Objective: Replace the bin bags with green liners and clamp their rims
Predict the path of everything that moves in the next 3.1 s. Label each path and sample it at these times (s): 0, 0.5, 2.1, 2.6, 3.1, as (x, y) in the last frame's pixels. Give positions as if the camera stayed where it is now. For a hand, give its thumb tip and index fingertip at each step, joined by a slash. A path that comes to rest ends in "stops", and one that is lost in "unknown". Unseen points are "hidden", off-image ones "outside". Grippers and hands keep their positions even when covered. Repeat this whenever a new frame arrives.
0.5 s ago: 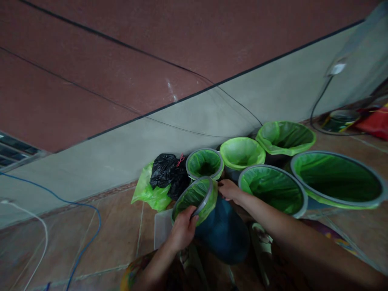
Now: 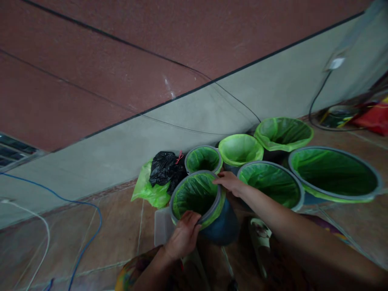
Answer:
blue bin with green liner and grey rim: (202, 206) (201, 217) (211, 207) stops
left hand: (199, 225)/(204, 223) (192, 198)/(198, 205) (224, 239)/(226, 238) unknown
right hand: (213, 182)/(213, 182) (210, 210)/(209, 194) unknown

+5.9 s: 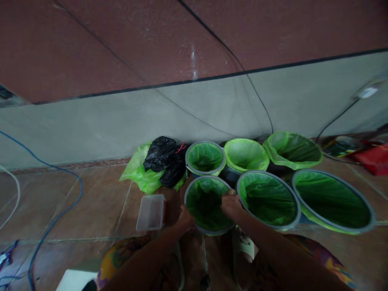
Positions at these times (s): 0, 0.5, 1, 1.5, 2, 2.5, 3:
blue bin with green liner and grey rim: (209, 205) (210, 205) (212, 205) (213, 218) stops

